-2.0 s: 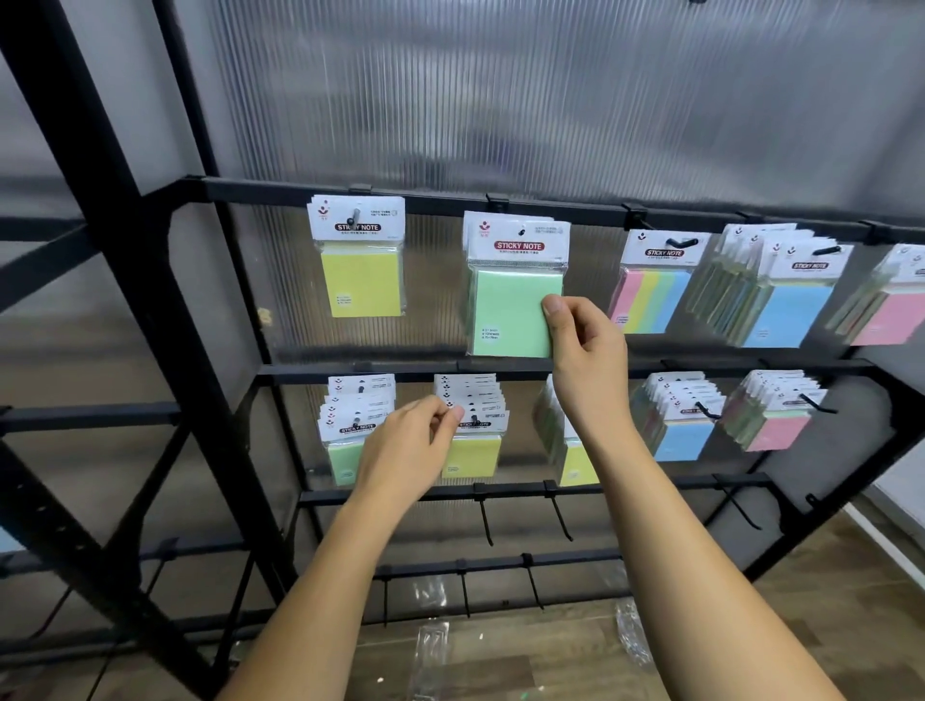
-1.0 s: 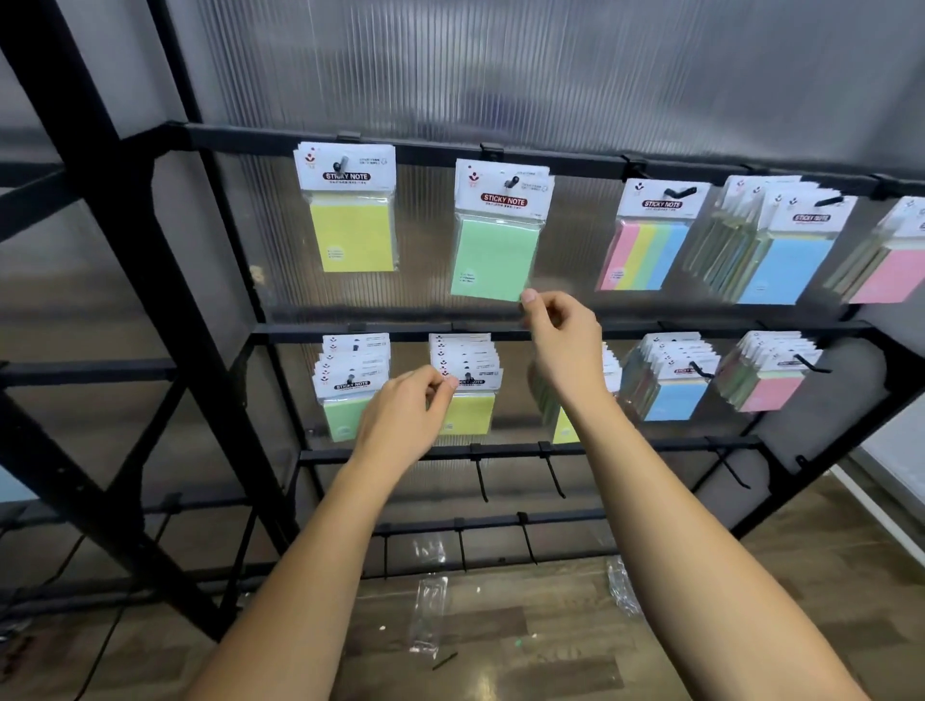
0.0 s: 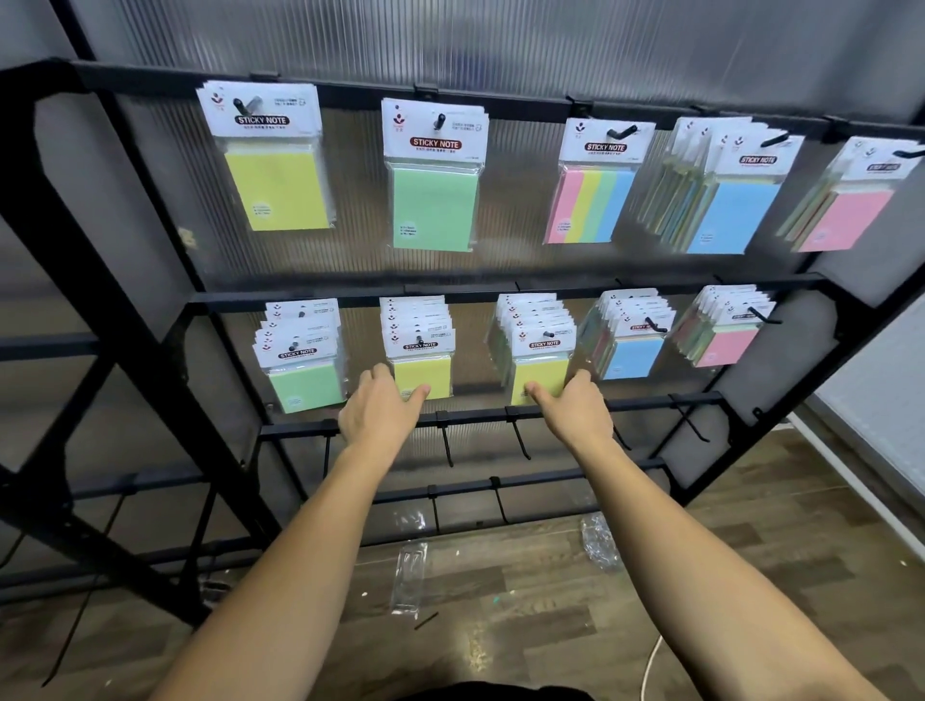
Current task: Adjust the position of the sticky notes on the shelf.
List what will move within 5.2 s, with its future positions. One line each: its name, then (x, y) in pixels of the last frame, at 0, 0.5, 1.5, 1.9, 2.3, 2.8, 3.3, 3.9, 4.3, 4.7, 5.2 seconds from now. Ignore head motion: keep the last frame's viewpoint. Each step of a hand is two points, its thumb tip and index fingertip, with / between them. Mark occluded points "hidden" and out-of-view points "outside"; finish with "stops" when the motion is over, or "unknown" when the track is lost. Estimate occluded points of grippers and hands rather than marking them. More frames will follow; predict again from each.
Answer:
yellow sticky note pack: (542, 367) (534, 373) (399, 311) (239, 191) (223, 179) (249, 171) (257, 160) (257, 160) hidden hidden hidden
yellow sticky note pack: (422, 366) (429, 375) (347, 366) (275, 353) (249, 349) (255, 339) (250, 336) (297, 271) (257, 178) (264, 184) (270, 180)
left hand: (424, 381)/(385, 379) (426, 383)/(404, 405) (326, 366)/(310, 413) (251, 357)/(243, 405) (224, 357)/(223, 401) (221, 346)/(234, 379) (217, 345)/(228, 377) (247, 317)/(265, 343) (264, 336)/(270, 368) (264, 337)/(268, 369) (258, 331)/(267, 361)
right hand: (528, 381)/(570, 385) (537, 384)/(559, 400) (455, 320)/(448, 346) (318, 209)/(320, 244) (297, 194)/(303, 235) (306, 186)/(315, 234) (309, 254)/(312, 292) (322, 269)/(333, 301) (289, 176)/(310, 222) (292, 182)/(311, 228) (297, 175)/(313, 222)

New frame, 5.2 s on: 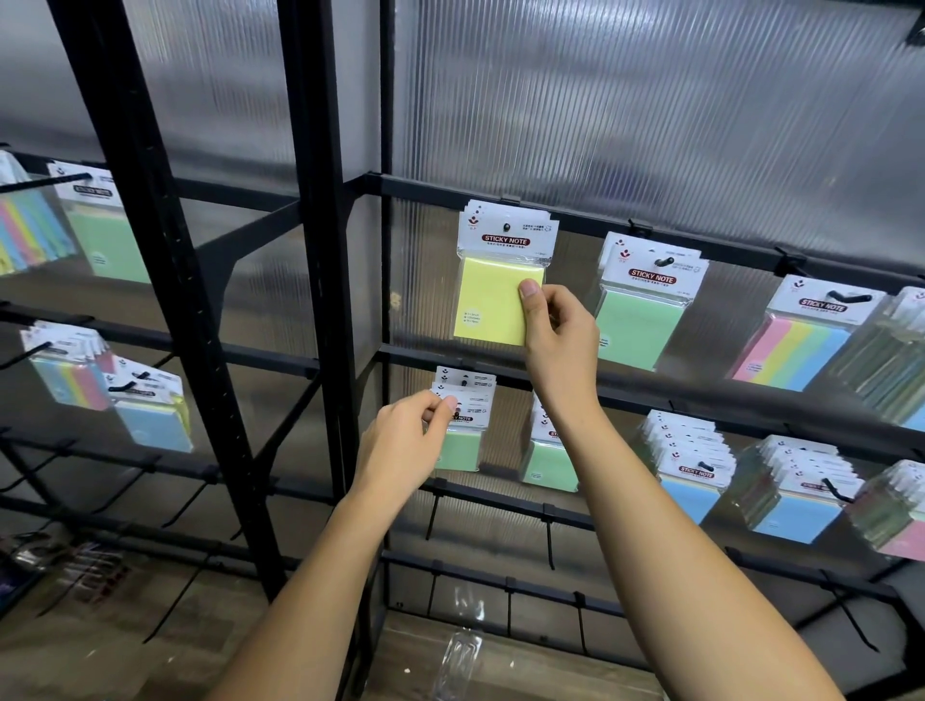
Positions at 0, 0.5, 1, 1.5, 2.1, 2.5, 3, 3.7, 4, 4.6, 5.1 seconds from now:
green sticky note pack: (551, 458) (551, 458) (551, 458) (551, 458) (557, 460) (564, 478) (607, 487) (713, 343) (696, 335) (696, 332) (721, 340)
green sticky note pack: (461, 441) (461, 441) (461, 441) (461, 441) (476, 452) (475, 468) (520, 486) (587, 429) (581, 423) (566, 415) (560, 423)
left hand: (448, 396)/(446, 424) (447, 399)/(442, 427) (452, 408)/(444, 435) (447, 453)/(427, 449) (460, 460)/(428, 456) (451, 463)/(439, 486) (477, 468)/(467, 494) (530, 411)/(518, 440) (528, 409)/(519, 438) (520, 407)/(510, 436) (519, 412)/(508, 441)
right hand: (529, 283)/(524, 320) (529, 282)/(526, 321) (515, 306)/(508, 335) (545, 464)/(546, 487) (553, 474)/(574, 493) (577, 478)/(578, 518) (628, 479)/(632, 526) (712, 334)/(693, 366) (693, 330)/(692, 377) (688, 328)/(689, 378) (638, 380)/(621, 411)

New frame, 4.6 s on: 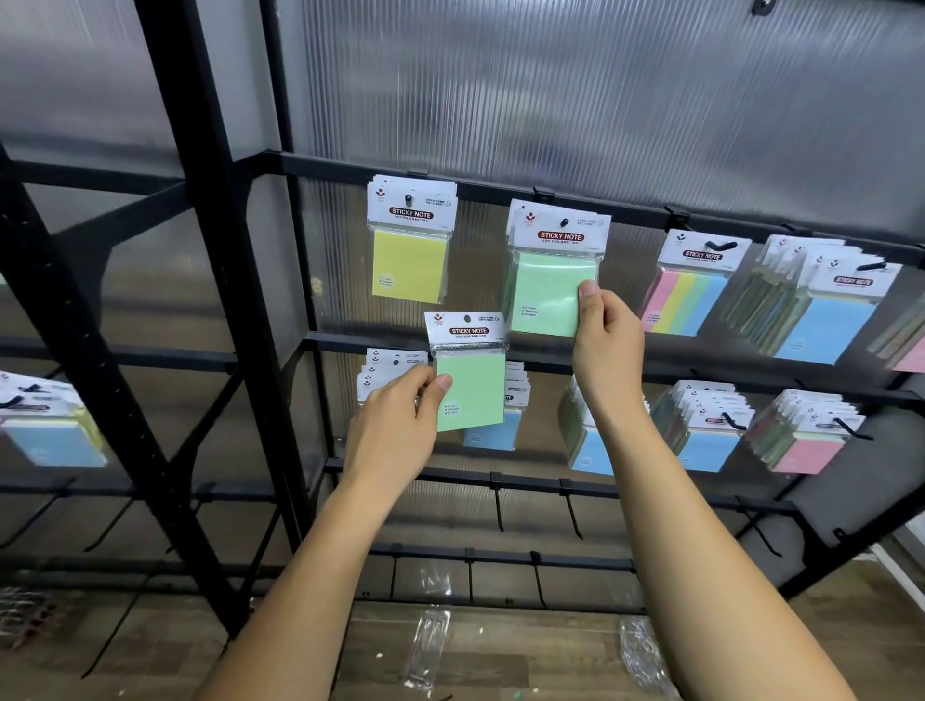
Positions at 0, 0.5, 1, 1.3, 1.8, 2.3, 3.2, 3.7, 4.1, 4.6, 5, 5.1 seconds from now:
green sticky note pack: (468, 371) (468, 379) (519, 380) (563, 316) (556, 278) (553, 277) stops
blue sticky note pack: (713, 441) (713, 441) (713, 441) (713, 441) (713, 441) (713, 441) (713, 441) (713, 441) (713, 441) (711, 443) (735, 457) (746, 464)
blue sticky note pack: (591, 448) (591, 448) (591, 448) (591, 448) (591, 448) (591, 448) (591, 448) (591, 448) (591, 448) (787, 468) (813, 483) (826, 488)
left hand: (440, 375)/(432, 404) (440, 380)/(432, 409) (490, 380)/(476, 408) (497, 374)/(486, 402) (486, 381)/(474, 408) (485, 386)/(471, 413) (506, 408)/(493, 432) (594, 447)/(576, 457) (601, 459)/(566, 452) (623, 466)/(596, 471) (631, 471)/(611, 489) (632, 471)/(620, 501)
right hand: (587, 285)/(591, 330) (553, 340)/(540, 371) (544, 382)/(541, 403) (593, 321)/(581, 343) (589, 285)/(575, 310) (582, 285)/(570, 313) (572, 360)/(565, 381) (655, 451)/(658, 476) (702, 461)/(720, 476) (710, 458)/(732, 461) (743, 463)/(743, 485) (756, 469)/(758, 496)

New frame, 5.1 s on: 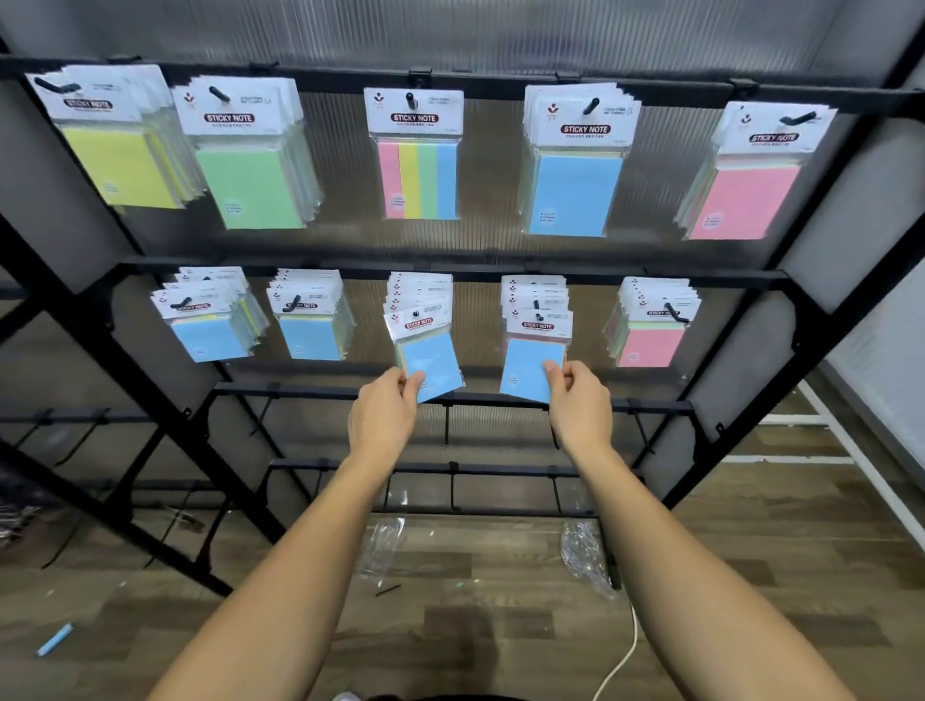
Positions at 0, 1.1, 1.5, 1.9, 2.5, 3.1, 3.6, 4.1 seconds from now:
blue sticky note pack: (535, 356) (596, 179) (591, 167) (581, 173) (584, 152) hidden hidden hidden
blue sticky note pack: (426, 356) (478, 240) (485, 239) (493, 252) (575, 277) (589, 175) (585, 172) (573, 175)
left hand: (416, 370)/(407, 399) (451, 261)/(459, 282) (458, 259)/(464, 277) (463, 273)/(470, 294) (542, 296)/(539, 323) (506, 293)/(506, 303) (499, 292)/(497, 299) (498, 305)/(495, 312)
right hand: (552, 361)/(555, 389) (642, 196)/(617, 210) (631, 180)/(609, 212) (615, 192)/(601, 232) (604, 296)/(588, 304) (633, 181)/(614, 215) (627, 175)/(609, 210) (602, 209)/(591, 251)

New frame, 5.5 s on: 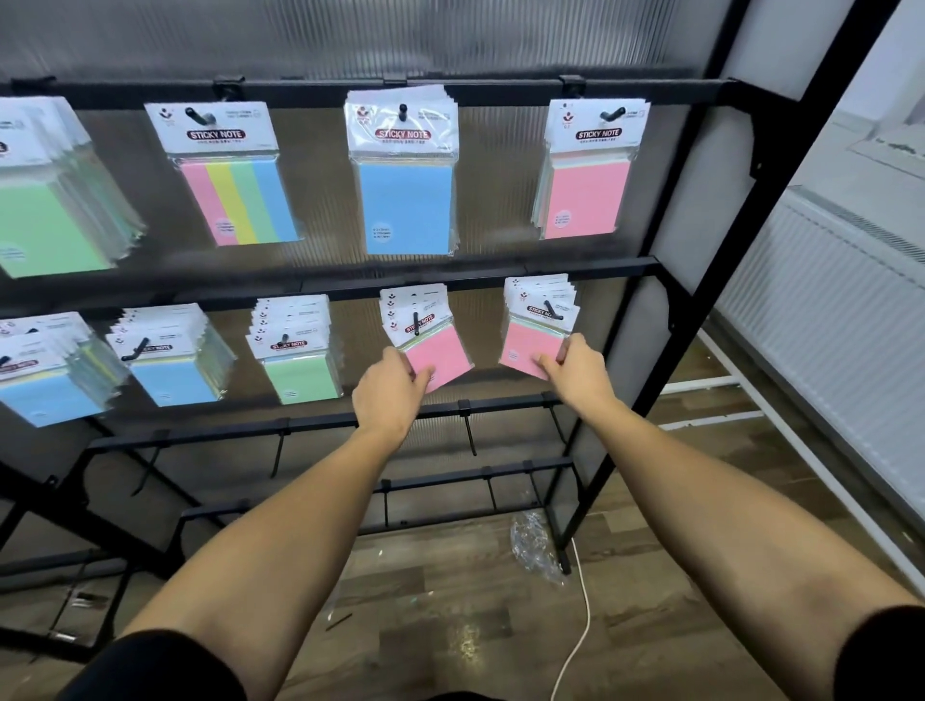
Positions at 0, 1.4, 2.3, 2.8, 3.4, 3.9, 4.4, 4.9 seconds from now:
pink sticky note pack: (536, 340) (519, 349) (619, 175) (631, 172) (606, 176) (615, 160) hidden hidden
pink sticky note pack: (432, 350) (379, 351) (490, 301) (559, 304) (559, 307) (594, 265) (633, 172) (618, 174)
left hand: (429, 365)/(401, 371) (399, 349)/(401, 375) (460, 314)/(465, 344) (502, 318)/(507, 354) (503, 326)/(510, 354) (551, 293)/(540, 308) (545, 301)/(538, 320) (535, 302)/(530, 319)
right hand: (536, 355)/(560, 358) (595, 355)/(573, 374) (660, 199)/(632, 225) (656, 192)/(630, 224) (613, 229)/(598, 265) (604, 271)/(596, 296) (647, 189)/(651, 235) (640, 192)/(643, 236)

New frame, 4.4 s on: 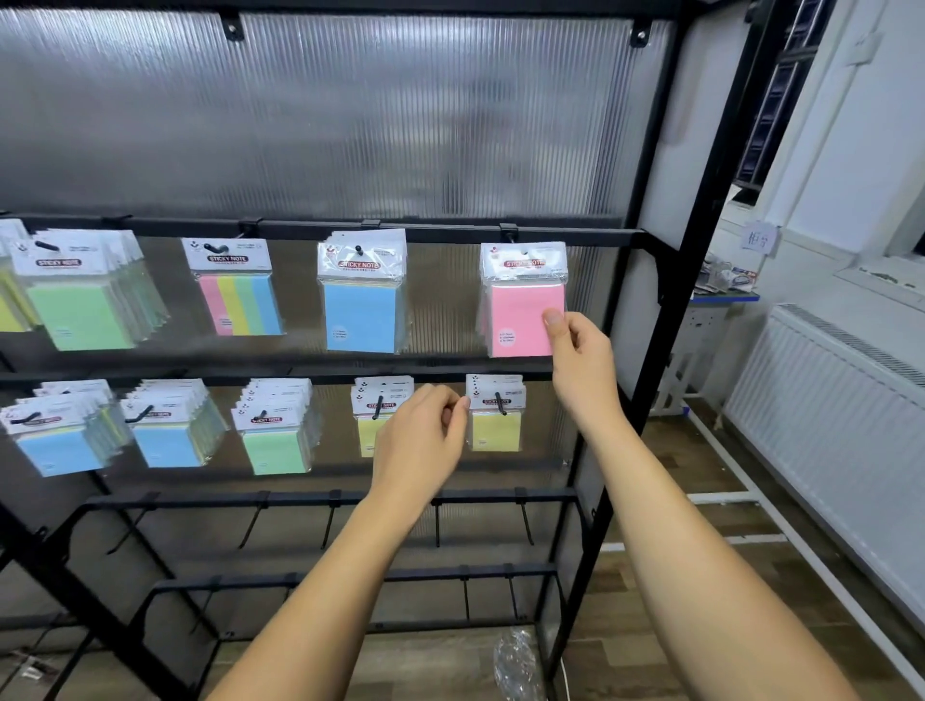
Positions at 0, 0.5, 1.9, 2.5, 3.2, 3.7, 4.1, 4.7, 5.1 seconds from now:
yellow sticky note pack: (497, 422) (497, 422) (497, 422) (491, 438) (404, 451) (290, 417) (175, 393) outside outside
yellow sticky note pack: (376, 426) (376, 426) (376, 426) (388, 437) (319, 468) (218, 427) (123, 417) outside outside
left hand: (462, 396)/(458, 412) (457, 397)/(455, 411) (384, 448)/(354, 444) (384, 446)/(375, 471) (304, 482)/(300, 494) (202, 437)/(200, 451) (104, 425)/(104, 436) outside outside
right hand: (548, 312)/(554, 348) (547, 313)/(549, 348) (492, 434)/(520, 433) (505, 442)/(510, 474) (420, 462)/(428, 484) (305, 421)/(311, 428) (192, 400)/(191, 408) outside outside

